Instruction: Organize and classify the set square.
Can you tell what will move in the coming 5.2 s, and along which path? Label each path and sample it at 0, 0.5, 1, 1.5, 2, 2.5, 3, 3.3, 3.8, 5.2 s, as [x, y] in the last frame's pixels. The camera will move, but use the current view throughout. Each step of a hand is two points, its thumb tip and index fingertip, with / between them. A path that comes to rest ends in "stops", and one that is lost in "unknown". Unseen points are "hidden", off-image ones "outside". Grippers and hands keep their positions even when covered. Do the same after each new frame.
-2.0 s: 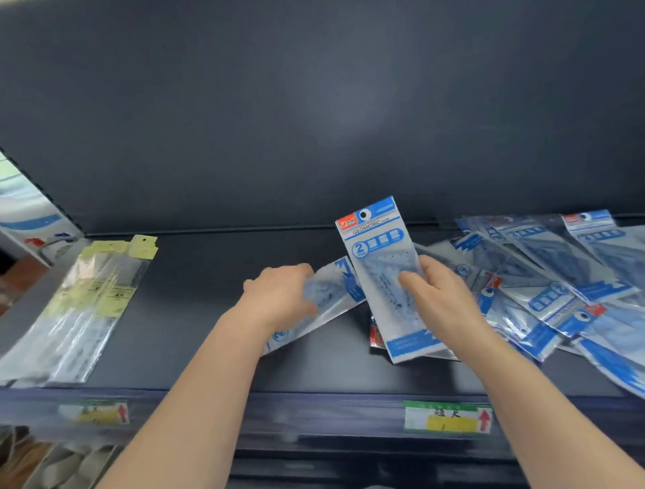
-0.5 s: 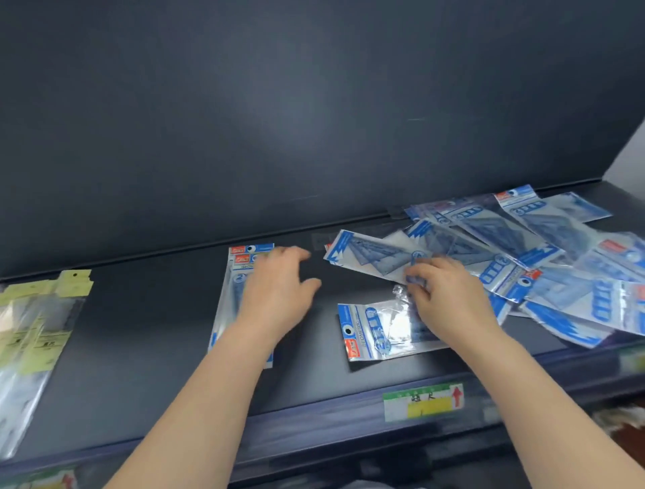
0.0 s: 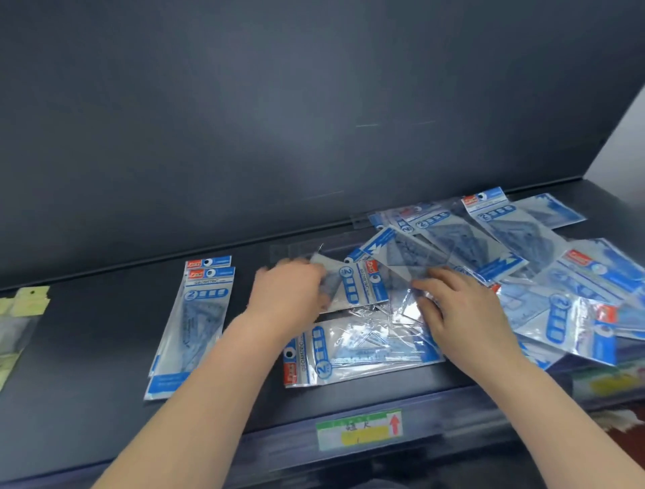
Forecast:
blue set square packet: [333, 285] [321, 288] [214, 281] [215, 310] [202, 294] [246, 308] [186, 317] [199, 319] hidden hidden
blue set square packet: hidden hidden [309, 283] [302, 288] [308, 229] [287, 320] [194, 321] [197, 324] [181, 333] hidden
blue set square packet: [361, 350] [361, 350] [313, 341] [326, 346] [326, 346] [305, 341] [289, 338] [310, 333] [285, 308] [211, 323]
left hand: [323, 288]/[324, 274] [324, 284]/[303, 278] [189, 271]/[199, 269] [189, 289]/[203, 296] [170, 273]/[185, 281] [255, 299]/[252, 292] [191, 316]/[183, 288] [226, 300]/[217, 274] [233, 250]/[244, 244] [444, 252]/[434, 238]
right hand: [424, 296]/[419, 291] [418, 307]/[410, 299] [324, 348]/[309, 338] [328, 317]/[305, 292] [332, 198]/[326, 210] [294, 282]/[293, 262] [283, 310]/[271, 308] [322, 321]/[316, 319] [299, 291]/[292, 277] [541, 289]/[543, 259]

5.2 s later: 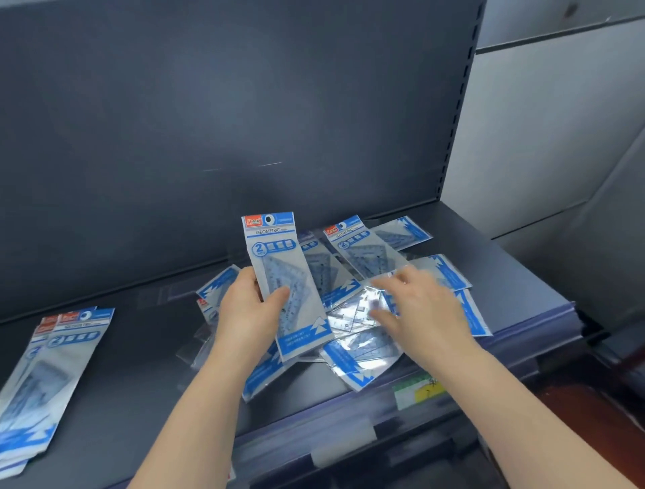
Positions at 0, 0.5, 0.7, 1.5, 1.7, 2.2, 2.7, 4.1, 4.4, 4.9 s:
blue set square packet: [285, 285] [265, 283] [247, 282] [262, 261] [255, 264] [262, 276] [270, 274] [120, 354] [39, 370] hidden
blue set square packet: [324, 270] [324, 270] [310, 272] [265, 271] [271, 269] [277, 279] [286, 276] [151, 352] [67, 376] hidden
blue set square packet: hidden [368, 277] [368, 273] [368, 273] [366, 281] [348, 294] [356, 277] [180, 345] [105, 384] [105, 375]
left hand: [284, 284]/[277, 271] [262, 284]/[256, 271] [244, 278]/[236, 268] [261, 269]/[261, 261] [266, 265]/[260, 257] [272, 273]/[265, 263] [278, 267]/[273, 258] [141, 341]/[132, 335] [62, 371]/[18, 359] [83, 344]/[68, 323]
right hand: [371, 309]/[375, 280] [344, 297]/[355, 303] [308, 284]/[333, 262] [271, 285]/[282, 280] [339, 278]/[349, 261] [329, 303]/[361, 248] [347, 259]/[348, 257] [177, 331]/[187, 289] [76, 401]/[85, 348] [86, 389]/[92, 338]

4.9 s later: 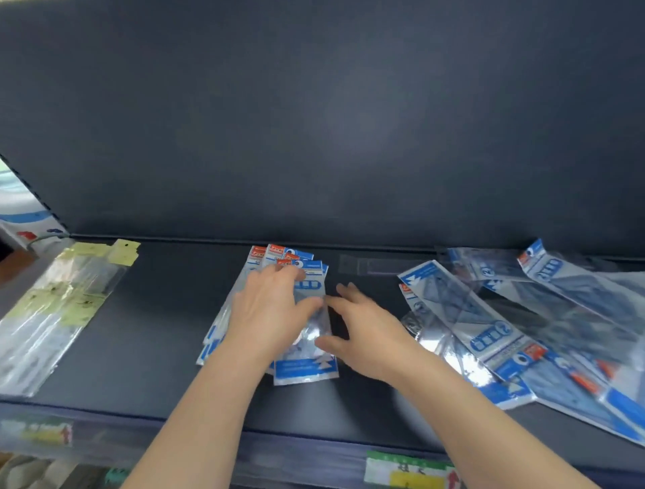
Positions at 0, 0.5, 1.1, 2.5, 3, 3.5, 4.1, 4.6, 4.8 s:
blue set square packet: [304, 323] [280, 319] [280, 319] [280, 319] [280, 319] [280, 319] hidden hidden hidden
blue set square packet: [469, 318] [475, 312] [506, 330] [574, 310] [599, 310] [338, 302] [269, 317] stops
blue set square packet: outside outside outside outside outside [458, 314] [310, 320] stops
left hand: [319, 292]/[302, 267] [477, 336]/[444, 305] [511, 314]/[518, 289] [587, 308]/[581, 304] [596, 304]/[582, 292] [329, 294]/[312, 269] [251, 316]/[263, 301] [438, 308]/[420, 297] [452, 326]/[421, 294]
right hand: [315, 334]/[317, 288] [512, 338]/[510, 307] [567, 338]/[568, 327] outside outside [464, 308]/[457, 295] [320, 321]/[326, 293] [502, 330]/[482, 310] [521, 350]/[506, 330]

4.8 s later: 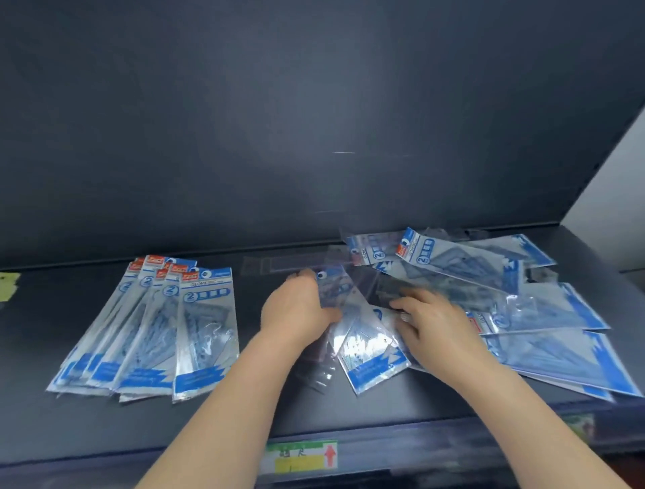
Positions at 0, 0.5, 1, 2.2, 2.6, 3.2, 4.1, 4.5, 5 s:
clear sleeved ruler: [322, 328] [323, 302] [268, 295] [431, 316] [433, 300] [403, 327] [420, 302] [423, 305] [425, 298]
clear sleeved ruler: hidden [334, 368] [335, 359] [434, 321] [437, 305] hidden hidden hidden hidden
clear sleeved ruler: hidden hidden [319, 332] hidden [330, 309] [398, 322] [421, 302] [423, 305] [426, 298]
clear sleeved ruler: [292, 263] [292, 263] [292, 263] [292, 263] [292, 263] [297, 267] [305, 273] [311, 258] [368, 271]
left hand: [342, 310]/[316, 284] [321, 313]/[307, 317] [264, 302]/[265, 310] [349, 301]/[331, 291] [335, 317]/[318, 318] [377, 290]/[354, 271] [309, 282]/[304, 277] [317, 251]/[319, 257] [356, 259]/[317, 236]
right hand: [402, 323]/[391, 306] [401, 333]/[396, 318] [355, 337]/[333, 309] [415, 293]/[408, 282] [419, 295]/[415, 272] [372, 330]/[368, 314] [402, 305]/[400, 279] [403, 306]/[400, 284] [397, 300]/[405, 283]

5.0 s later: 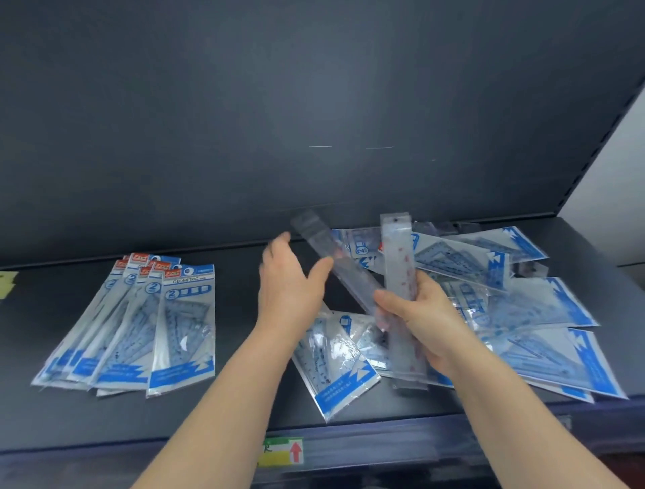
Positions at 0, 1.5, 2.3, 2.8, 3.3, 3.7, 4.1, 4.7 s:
blue set square packet: [136, 331] [128, 323] [164, 325] [170, 324] stops
blue set square packet: [184, 328] [184, 328] [211, 328] stops
clear sleeved ruler: [401, 294] [16, 336] [62, 314] stops
clear sleeved ruler: hidden hidden hidden hidden [459, 334] [459, 321] [455, 297] [496, 256]
left hand: [329, 255]/[293, 232] outside [159, 296]/[154, 276] [343, 304]/[338, 277] [433, 320]/[430, 293] [428, 340]/[417, 300] [428, 298]/[423, 283] [473, 282]/[471, 287]
right hand: [372, 297]/[381, 280] [14, 361]/[28, 328] [184, 326]/[178, 308] [394, 318]/[379, 302] [500, 322]/[480, 302] [507, 335]/[504, 317] [499, 337]/[493, 315] [552, 281]/[632, 213]

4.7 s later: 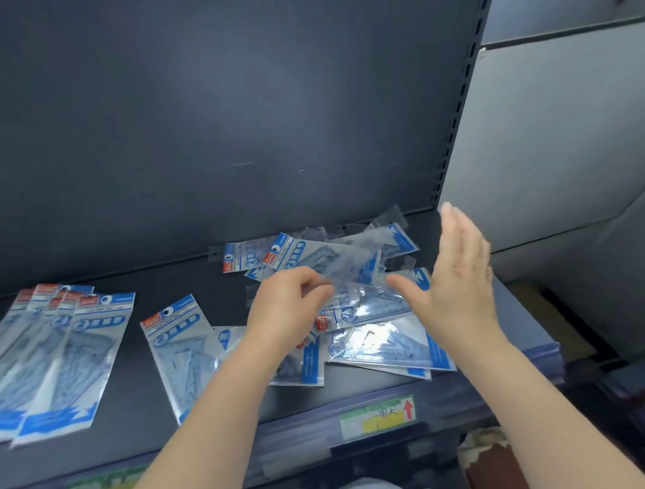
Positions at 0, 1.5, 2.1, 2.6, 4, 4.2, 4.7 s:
clear sleeved ruler: [348, 257] [307, 281] [349, 289] [351, 290] [384, 268] [378, 269] [395, 273]
clear sleeved ruler: [368, 305] [373, 277] [375, 281] [366, 277] [387, 273] [381, 274] [397, 277]
clear sleeved ruler: hidden hidden hidden hidden [305, 277] [321, 265] [317, 204]
left hand: [330, 283]/[329, 288] [316, 293]/[312, 283] [353, 296]/[360, 297] [356, 285]/[340, 292] [292, 300]/[285, 280] [310, 284]/[310, 263] [293, 237]/[301, 214]
right hand: [389, 274]/[441, 208] [362, 288]/[354, 266] [365, 261]/[346, 262] [340, 266]/[326, 266] [365, 272]/[358, 263] [358, 276]/[349, 265] [388, 240]/[362, 260]

